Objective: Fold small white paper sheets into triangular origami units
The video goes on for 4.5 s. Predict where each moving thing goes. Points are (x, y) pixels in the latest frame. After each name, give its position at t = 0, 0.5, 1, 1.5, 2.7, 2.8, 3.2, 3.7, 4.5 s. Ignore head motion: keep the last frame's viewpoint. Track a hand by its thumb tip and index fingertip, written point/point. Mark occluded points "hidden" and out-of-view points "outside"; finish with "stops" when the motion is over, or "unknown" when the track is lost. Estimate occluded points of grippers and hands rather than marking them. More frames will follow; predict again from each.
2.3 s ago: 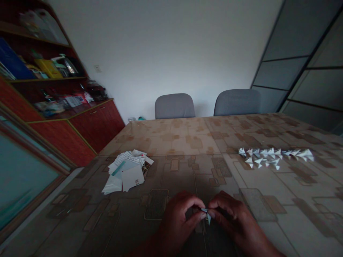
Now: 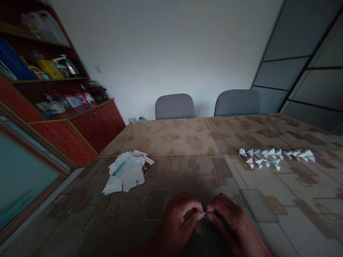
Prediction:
small folded white paper: (204, 214) (205, 209) (207, 211) (205, 214) (204, 214) (204, 215) (207, 206) (208, 210) (206, 204)
left hand: (202, 211)/(203, 220) (201, 215)/(202, 219) (199, 217)/(201, 222) (199, 221)/(202, 225) (199, 210)/(201, 216) (199, 211)/(201, 217) (205, 208)/(203, 209) (207, 213)/(204, 213) (200, 211)/(203, 210)
right hand: (209, 213)/(209, 222) (211, 211)/(208, 213) (210, 215)/(206, 216) (209, 214)/(208, 225) (211, 212)/(209, 217) (209, 213)/(208, 220) (212, 202)/(214, 212) (213, 205)/(213, 213) (211, 214)/(207, 201)

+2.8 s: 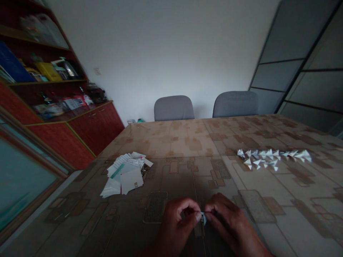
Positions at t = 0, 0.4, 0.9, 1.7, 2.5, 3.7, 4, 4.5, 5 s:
small folded white paper: (203, 217) (206, 208) (206, 212) (205, 205) stops
left hand: (198, 213)/(200, 218) (203, 209)/(202, 211) (206, 215)/(202, 214) (199, 213)/(202, 212) (203, 211)/(204, 210) (200, 208)/(204, 207) (199, 209)/(203, 207) (199, 211)/(203, 207) (204, 210)/(205, 208)
right hand: (208, 214)/(207, 221) (211, 204)/(213, 213) (212, 206)/(211, 214) (210, 215)/(206, 202) (213, 215)/(206, 204) (209, 211)/(203, 201) (208, 212)/(202, 202) stops

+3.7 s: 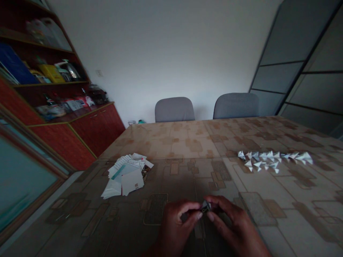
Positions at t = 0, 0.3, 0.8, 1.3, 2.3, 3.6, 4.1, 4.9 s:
left hand: (201, 210)/(204, 209) (199, 211)/(203, 209) (200, 213)/(204, 209) (204, 212)/(206, 210) (201, 213)/(205, 198) (203, 216)/(204, 209) (202, 213)/(202, 206) (199, 208)/(200, 201)
right hand: (210, 213)/(204, 203) (209, 214)/(203, 204) (208, 213)/(203, 204) (208, 213)/(203, 206) (209, 209)/(202, 201) (211, 211)/(208, 206) (210, 207)/(211, 209) (208, 209)/(208, 214)

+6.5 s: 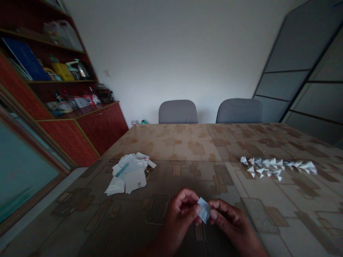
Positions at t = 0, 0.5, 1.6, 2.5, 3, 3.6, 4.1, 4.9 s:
small folded white paper: (204, 210) (203, 210) (208, 213) (205, 216) (203, 217) (201, 215) (205, 215) (207, 216)
left hand: (202, 205)/(198, 205) (202, 206)/(201, 204) (206, 227)/(205, 202) (202, 219)/(205, 209) (202, 219)/(204, 214) (201, 217)/(201, 208) (207, 218)/(205, 207) (202, 219)/(205, 204)
right hand: (210, 212)/(206, 221) (209, 216)/(205, 219) (212, 212)/(210, 218) (207, 218)/(205, 217) (211, 219)/(206, 221) (206, 220)/(203, 218) (208, 217)/(205, 215) (209, 216)/(208, 217)

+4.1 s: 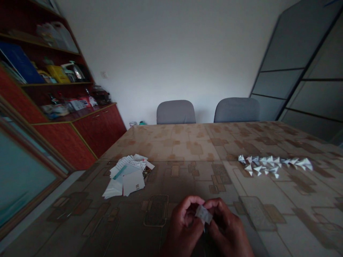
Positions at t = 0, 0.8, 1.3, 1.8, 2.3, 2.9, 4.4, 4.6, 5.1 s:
left hand: (206, 218)/(204, 208) (200, 219)/(203, 204) (205, 226)/(205, 208) (206, 226)/(204, 215) (200, 224)/(204, 213) (198, 219)/(207, 210) (203, 215)/(204, 210) (204, 215)/(205, 211) (204, 218)/(205, 215)
right hand: (206, 217)/(204, 215) (207, 216)/(207, 218) (210, 221)/(207, 220) (210, 219)/(209, 221) (207, 224)/(204, 219) (214, 221)/(210, 212) (209, 216)/(206, 216) (209, 216)/(206, 216) (208, 217)/(204, 218)

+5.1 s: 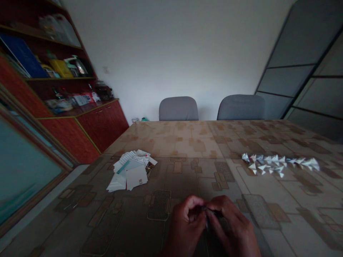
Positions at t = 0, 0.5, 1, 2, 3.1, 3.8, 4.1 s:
left hand: (207, 214)/(208, 211) (205, 216)/(204, 208) (206, 211)/(205, 210) (209, 207)/(204, 211) (206, 203)/(205, 211) (206, 203)/(201, 205) (207, 207)/(201, 210)
right hand: (211, 213)/(207, 214) (211, 215)/(203, 210) (211, 211)/(208, 215) (212, 211)/(209, 214) (210, 211)/(207, 215) (212, 206)/(207, 212) (210, 211)/(206, 213)

